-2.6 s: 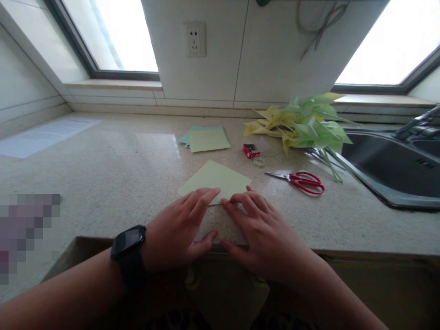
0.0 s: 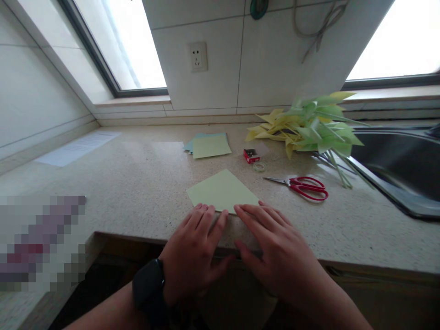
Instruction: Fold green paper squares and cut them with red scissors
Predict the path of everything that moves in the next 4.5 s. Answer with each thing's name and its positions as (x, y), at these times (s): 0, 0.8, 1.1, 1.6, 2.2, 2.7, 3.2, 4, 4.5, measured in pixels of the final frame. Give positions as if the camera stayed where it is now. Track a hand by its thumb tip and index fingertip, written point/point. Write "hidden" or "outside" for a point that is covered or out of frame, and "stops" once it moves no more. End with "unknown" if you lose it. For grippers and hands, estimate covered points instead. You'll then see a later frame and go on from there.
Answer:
light green paper square: (223, 193) (223, 193) (223, 192) (224, 192) (230, 190) (239, 192) (243, 194) (246, 194) (247, 196)
left hand: (232, 255)/(229, 213) (233, 246)/(231, 212) (233, 248)/(231, 211) (231, 247)/(231, 208) (239, 249)/(232, 206) (241, 239)/(233, 202) (234, 230)/(234, 202) (235, 230)/(237, 200) (234, 227)/(237, 199)
right hand: (242, 238)/(235, 209) (240, 236)/(234, 212) (242, 235)/(234, 210) (240, 235)/(234, 210) (248, 229)/(241, 207) (259, 220)/(249, 203) (250, 189)/(240, 182) (251, 190)/(239, 181) (253, 203)/(235, 190)

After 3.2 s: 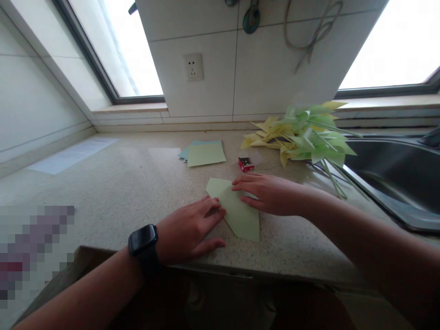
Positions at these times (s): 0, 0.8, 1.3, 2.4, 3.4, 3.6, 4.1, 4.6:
left hand: (225, 245)/(226, 214) (226, 245)/(229, 212) (225, 241)/(230, 210) (220, 215)/(226, 214) (191, 226)/(209, 216) (190, 228)/(208, 217) (186, 227)/(201, 218) (187, 226)/(201, 219)
right hand: (242, 200)/(233, 192) (244, 201)/(232, 191) (245, 215)/(228, 201) stops

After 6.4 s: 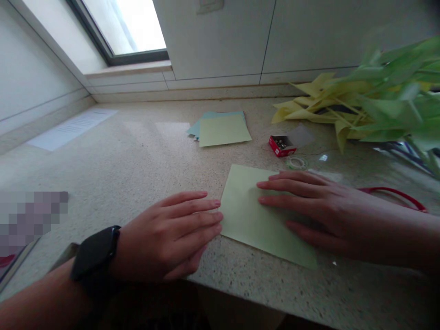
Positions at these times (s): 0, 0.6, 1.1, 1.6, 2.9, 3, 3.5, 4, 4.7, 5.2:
light green paper square: (265, 211) (239, 214) (227, 227) (226, 229) (225, 227) stops
left hand: (201, 246)/(223, 231) (219, 276)/(246, 250) (228, 281)/(244, 262) (230, 273)/(267, 260) (230, 271)/(271, 262) (230, 273)/(271, 262) (231, 274)/(267, 242) (231, 273)/(265, 238) (231, 272)/(267, 235) (229, 272)/(246, 242)
right hand: (288, 223)/(257, 203) (272, 213)/(249, 207) (297, 292)/(268, 268) (326, 319)/(290, 289) (312, 314)/(274, 268) (308, 315)/(271, 265) (294, 325)/(267, 258) (281, 325)/(258, 250) outside/(251, 240) outside/(247, 240)

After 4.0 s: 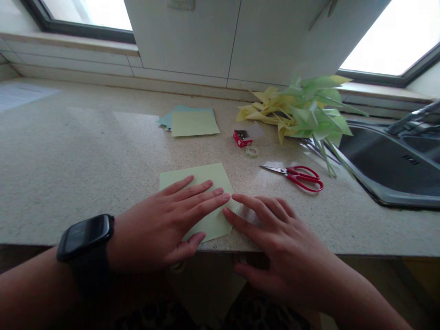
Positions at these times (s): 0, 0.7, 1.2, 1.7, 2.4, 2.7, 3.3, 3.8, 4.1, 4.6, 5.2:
left hand: (203, 234)/(229, 200) (203, 233)/(230, 198) (201, 234)/(215, 208) (202, 232)/(218, 203) (202, 233)/(217, 205) (202, 232)/(217, 206) (202, 232)/(216, 205) (202, 233)/(216, 205) (202, 232)/(216, 205) (202, 232)/(216, 204) (202, 235)/(226, 219)
right hand: (240, 261)/(224, 211) (229, 275)/(219, 203) (228, 278)/(216, 205) (258, 270)/(241, 221) (248, 267)/(231, 216) (241, 264)/(224, 211) (252, 260)/(238, 219) (264, 246)/(246, 226) (257, 247)/(240, 223) (249, 252)/(230, 219) (250, 257)/(232, 220)

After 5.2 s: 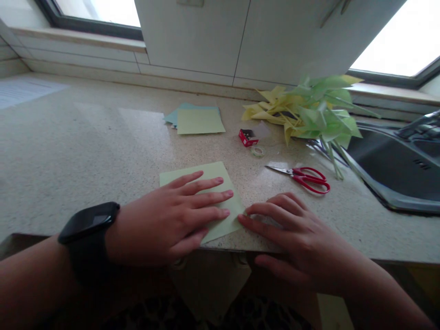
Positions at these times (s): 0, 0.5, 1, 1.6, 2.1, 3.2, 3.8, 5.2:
left hand: (208, 232)/(232, 218) (211, 238)/(244, 232) (217, 236)/(232, 219) (216, 237)/(232, 215) (217, 238)/(234, 214) (215, 235)/(234, 218) (212, 240)/(234, 230) (217, 238)/(228, 213)
right hand: (256, 257)/(238, 219) (265, 247)/(247, 223) (267, 243)/(249, 225) (264, 243)/(244, 223) (257, 261)/(237, 219) (247, 283)/(224, 210) (246, 280)/(224, 212) (251, 243)/(236, 218)

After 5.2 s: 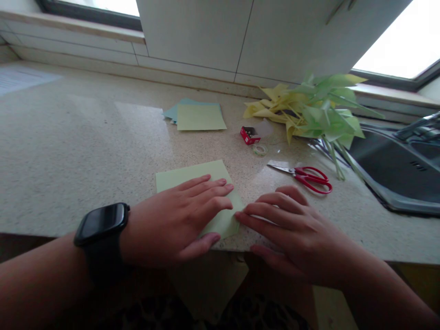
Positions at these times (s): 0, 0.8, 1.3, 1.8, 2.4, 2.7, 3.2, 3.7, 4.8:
right hand: (253, 244)/(238, 218) (261, 242)/(244, 224) (266, 239)/(248, 225) (270, 239)/(251, 226) (259, 243)/(239, 222) (254, 259)/(232, 217) (251, 280)/(225, 220) (268, 259)/(249, 220) (250, 277)/(230, 213)

